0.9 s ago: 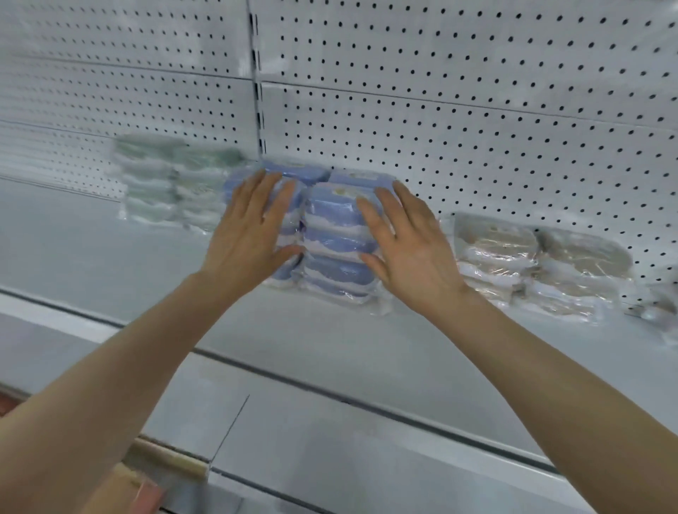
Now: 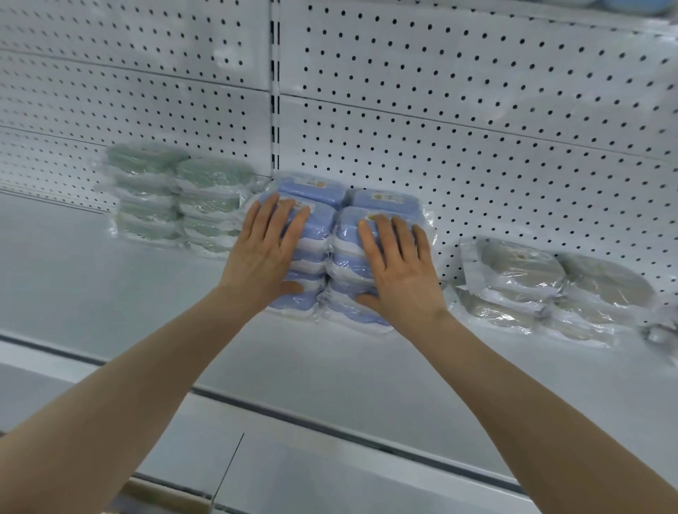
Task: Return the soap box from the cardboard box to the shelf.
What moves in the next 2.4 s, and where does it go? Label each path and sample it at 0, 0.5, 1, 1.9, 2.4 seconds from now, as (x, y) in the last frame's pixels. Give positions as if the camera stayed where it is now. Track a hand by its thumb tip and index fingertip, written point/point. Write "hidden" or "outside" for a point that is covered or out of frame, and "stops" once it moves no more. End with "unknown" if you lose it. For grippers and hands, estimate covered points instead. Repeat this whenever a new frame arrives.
stack of wrapped blue soap boxes: (369, 267) (373, 269) (393, 264) stops
left hand: (297, 293)/(296, 213) (288, 287)/(292, 212) (132, 282)/(120, 213) (146, 209)/(144, 155) (145, 210)/(145, 157)
right hand: (358, 293)/(372, 222) (352, 285)/(372, 226) (211, 270)/(213, 217) (218, 212)/(206, 169) (218, 221)/(210, 170)

